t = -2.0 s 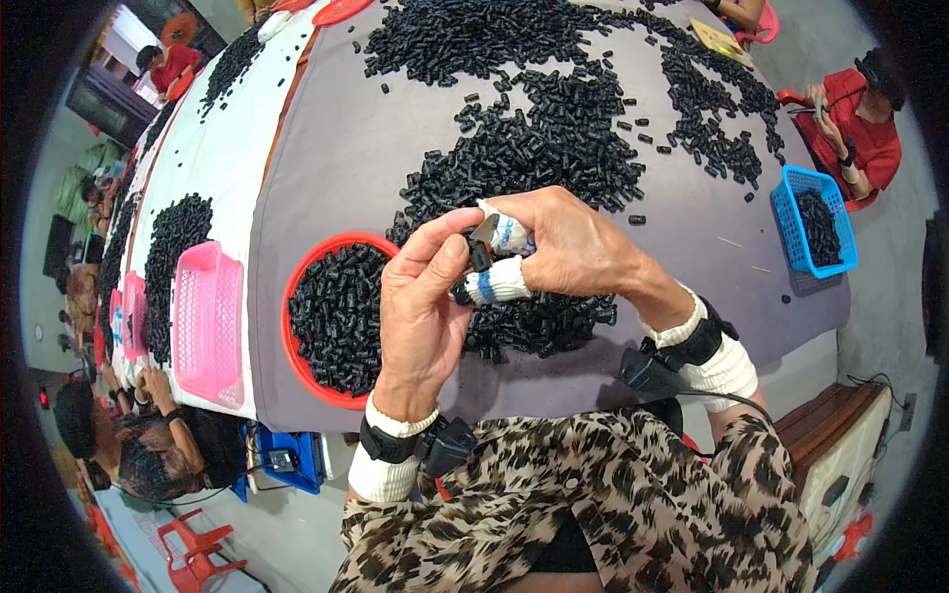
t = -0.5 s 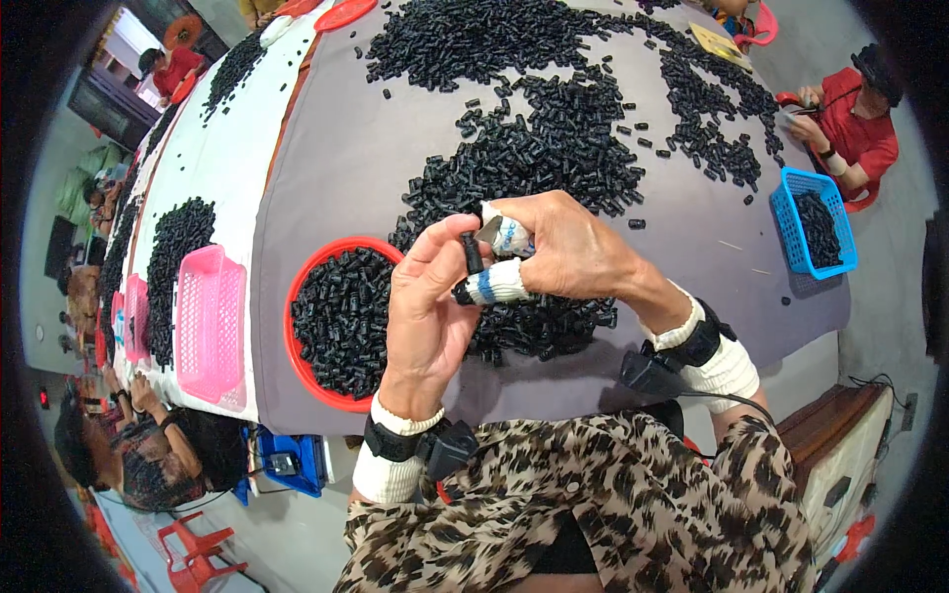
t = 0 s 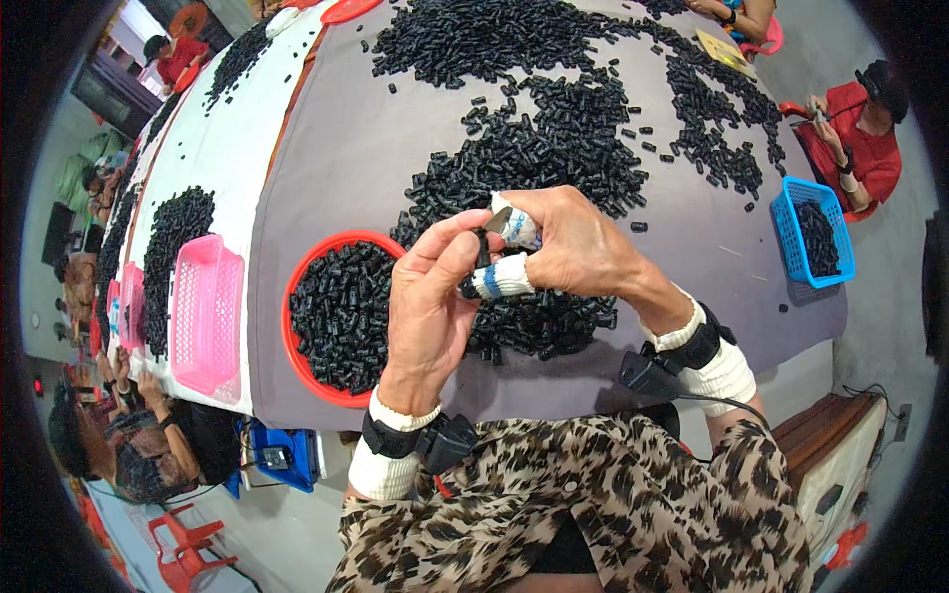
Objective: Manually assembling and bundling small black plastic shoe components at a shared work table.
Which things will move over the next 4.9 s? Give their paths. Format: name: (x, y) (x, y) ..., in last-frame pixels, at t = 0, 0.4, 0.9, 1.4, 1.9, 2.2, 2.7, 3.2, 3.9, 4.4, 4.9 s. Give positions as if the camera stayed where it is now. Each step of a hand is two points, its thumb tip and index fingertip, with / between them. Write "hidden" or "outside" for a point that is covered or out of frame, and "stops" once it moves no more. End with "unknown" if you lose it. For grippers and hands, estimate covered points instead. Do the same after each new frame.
small metal trimming knife: (500, 221) (498, 209) (460, 241) (468, 241) (471, 244) (473, 245) (475, 244) (473, 242) hidden hidden (501, 174)
small black plastic component: hidden (419, 253) (433, 265) (460, 266) (466, 267) (468, 268) (467, 267) (426, 256) hidden hidden hidden
left hand: (467, 238)/(478, 212) (399, 248)/(414, 219) (407, 250)/(424, 229) (435, 247)/(452, 228) (444, 247)/(459, 227) (446, 245)/(461, 229) (445, 246)/(461, 230) (408, 245)/(418, 229) (513, 258)/(495, 248) (516, 256)/(508, 245) (450, 230)/(456, 207)
right hand: (484, 278)/(506, 248) (480, 261)/(507, 241) (450, 294)/(464, 261) (465, 294)/(485, 262) (471, 294)/(479, 258) (470, 295)/(480, 261) (470, 292)/(480, 261) (473, 279)/(491, 262) (568, 217)/(558, 223) (553, 224)/(554, 229) (508, 208)/(486, 197)

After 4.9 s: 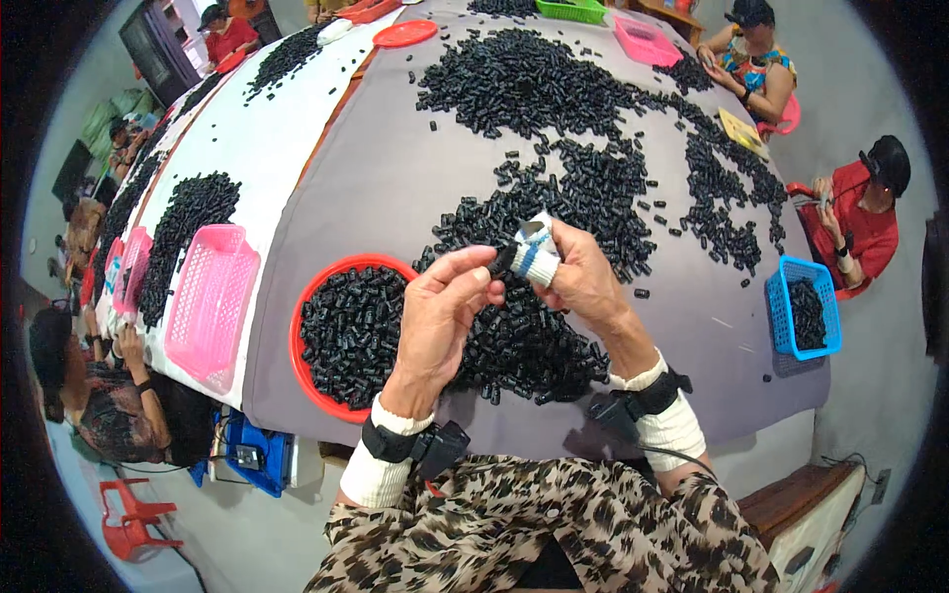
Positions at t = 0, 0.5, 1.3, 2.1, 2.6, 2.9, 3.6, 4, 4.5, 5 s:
small metal trimming knife: (531, 230) (530, 218) (528, 239) (516, 250) (505, 257) (504, 261) (519, 258) (513, 264) (514, 270) (523, 257)
small black plastic component: (498, 264) (489, 257) (496, 260) (489, 265) (497, 274) (499, 277) (505, 275) (506, 282) (510, 289) (509, 278)
left hand: (481, 272)/(488, 252) (478, 263)/(489, 238) (481, 258)/(486, 235) (472, 266)/(484, 233) (482, 273)/(493, 241) (483, 272)/(496, 244) (487, 262)/(509, 241) stops
right hand: (533, 261)/(515, 247) (505, 255)/(511, 238) (502, 278)/(513, 259) (490, 306)/(509, 269) (495, 309)/(520, 278) (502, 305)/(519, 281) (501, 312)/(513, 279) (498, 319)/(510, 279) (502, 319)/(511, 281) (503, 310)/(524, 284)

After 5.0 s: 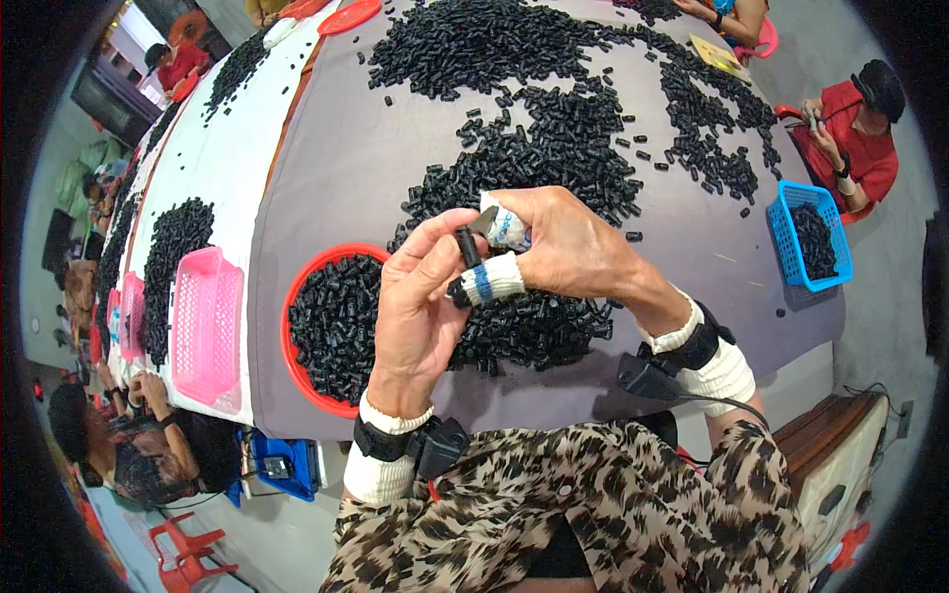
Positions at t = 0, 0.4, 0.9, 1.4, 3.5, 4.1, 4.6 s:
small metal trimming knife: (483, 221) (488, 220) (483, 236) (484, 241) (516, 209) (453, 209) (458, 211)
small black plastic component: (469, 248) (482, 255) (479, 258) (481, 264) hidden hidden hidden
small black plastic component: hidden hidden hidden hidden (447, 229) (430, 244) (434, 238)
left hand: (448, 240)/(464, 213) (469, 240)/(477, 214) (453, 247)/(471, 223) (460, 248)/(475, 228) (441, 231)/(448, 205) (397, 242)/(414, 208) (426, 244)/(429, 206)
right hand: (469, 283)/(491, 250) (477, 281)/(499, 250) (477, 295)/(497, 262) (476, 296)/(486, 261) (502, 255)/(517, 242) (446, 277)/(459, 244) (451, 278)/(466, 237)

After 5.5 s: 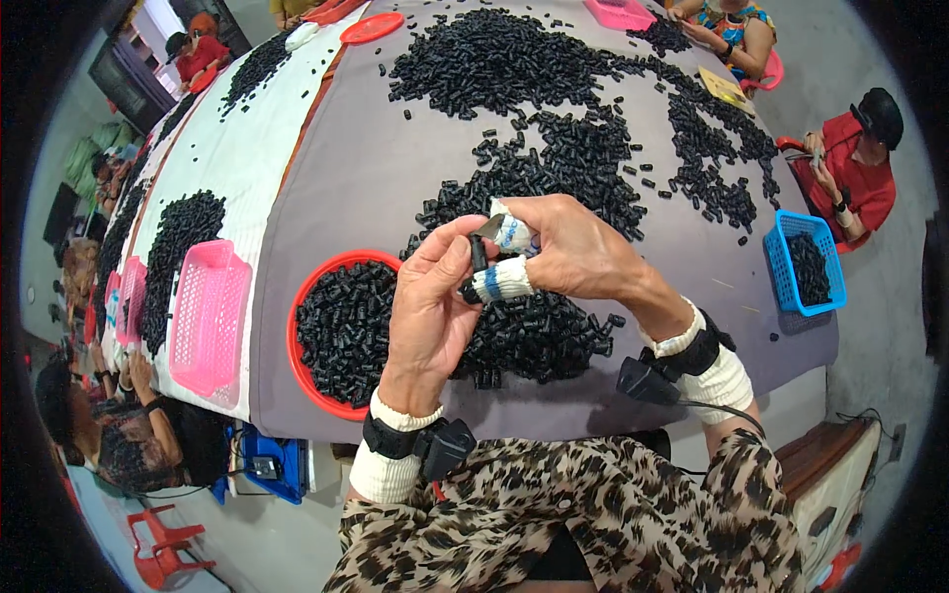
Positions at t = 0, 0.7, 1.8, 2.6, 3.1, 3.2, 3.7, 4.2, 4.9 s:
small metal trimming knife: (489, 227) (491, 237) (490, 245) (490, 249) (487, 259) (488, 251) (490, 251) (492, 251) (496, 235)
small black plastic component: (477, 254) (487, 257) (485, 267) (484, 269) (482, 273) (481, 270) (483, 271) (475, 263) hidden
right hand: (482, 285)/(501, 251) (487, 294)/(495, 256) (485, 301)/(495, 259) (485, 297)/(487, 253) (482, 301)/(493, 269) (498, 286)/(505, 267) (490, 290)/(509, 270) (497, 288)/(504, 268) (493, 281)/(508, 256)

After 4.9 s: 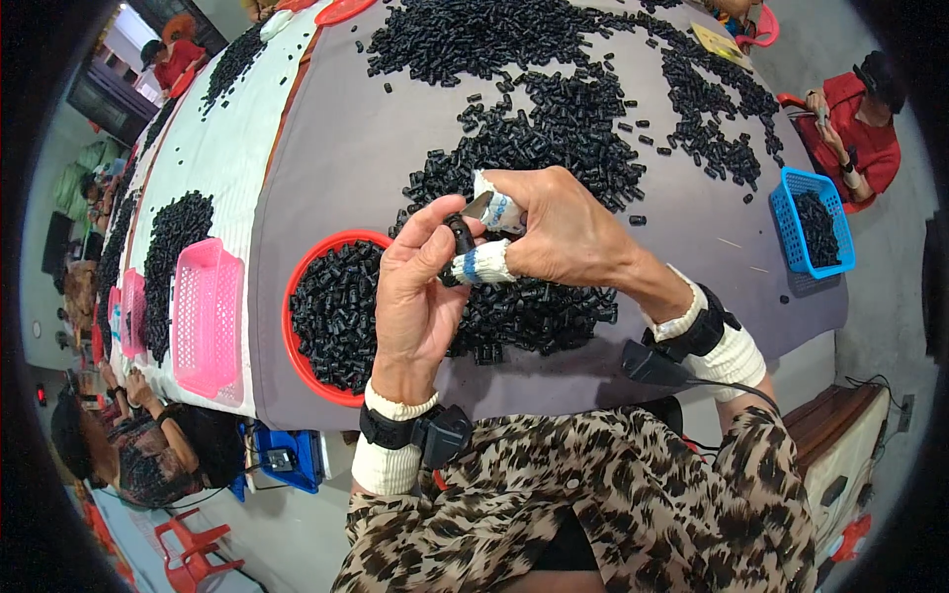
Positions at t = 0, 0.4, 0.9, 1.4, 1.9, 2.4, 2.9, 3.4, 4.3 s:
small metal trimming knife: (477, 205) (468, 213) (465, 226) (469, 231) (471, 238) (473, 235) (468, 231) (474, 246) (475, 230)
small black plastic component: (460, 234) (452, 239) (460, 248) (464, 255) (468, 259) (469, 254) (464, 255) (472, 266) (469, 255)
left hand: (439, 228)/(451, 196) (429, 236)/(444, 203) (430, 240)/(447, 209) (436, 239)/(454, 211) (444, 241)/(459, 216) (445, 238)/(461, 214) (441, 238)/(460, 210) (452, 249)/(464, 224) (445, 241)/(463, 214)
right hand: (477, 256)/(493, 227) (459, 270)/(485, 232) (462, 279)/(491, 243) (480, 272)/(493, 246) (469, 286)/(482, 254) (483, 279)/(494, 258) (471, 283)/(490, 252) (475, 292)/(477, 265) (480, 287)/(488, 256)

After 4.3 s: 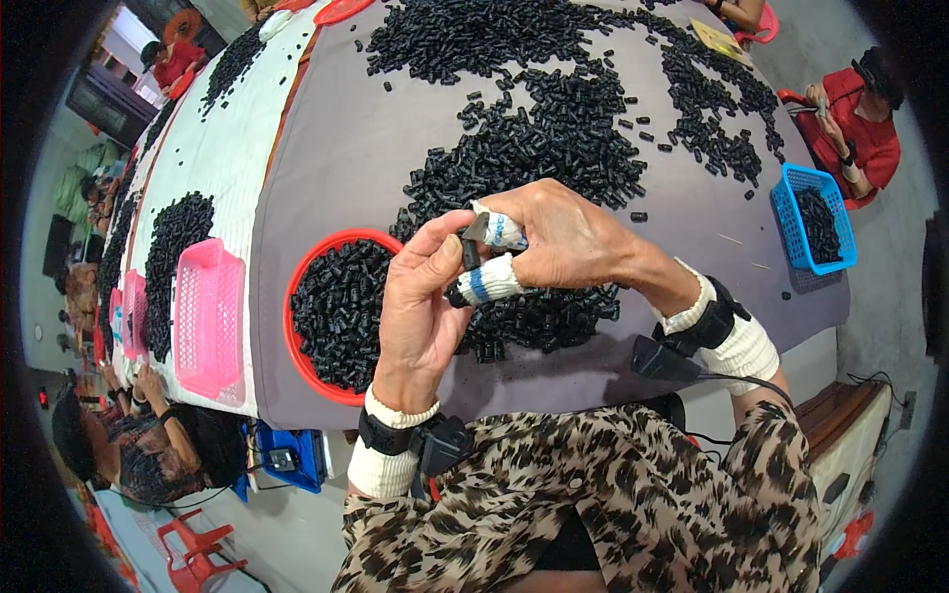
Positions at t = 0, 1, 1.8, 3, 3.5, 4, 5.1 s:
small metal trimming knife: (476, 227) (482, 228) (494, 217) (476, 231) (480, 224) (476, 232) (481, 222)
small black plastic component: hidden hidden (474, 233) (473, 252) (474, 250) (472, 256) (469, 247)
left hand: (446, 238)/(464, 211) (456, 238)/(470, 211) (476, 236)/(476, 209) (449, 232)/(464, 211) (447, 231)/(463, 210) (448, 234)/(463, 212) (441, 231)/(462, 207)

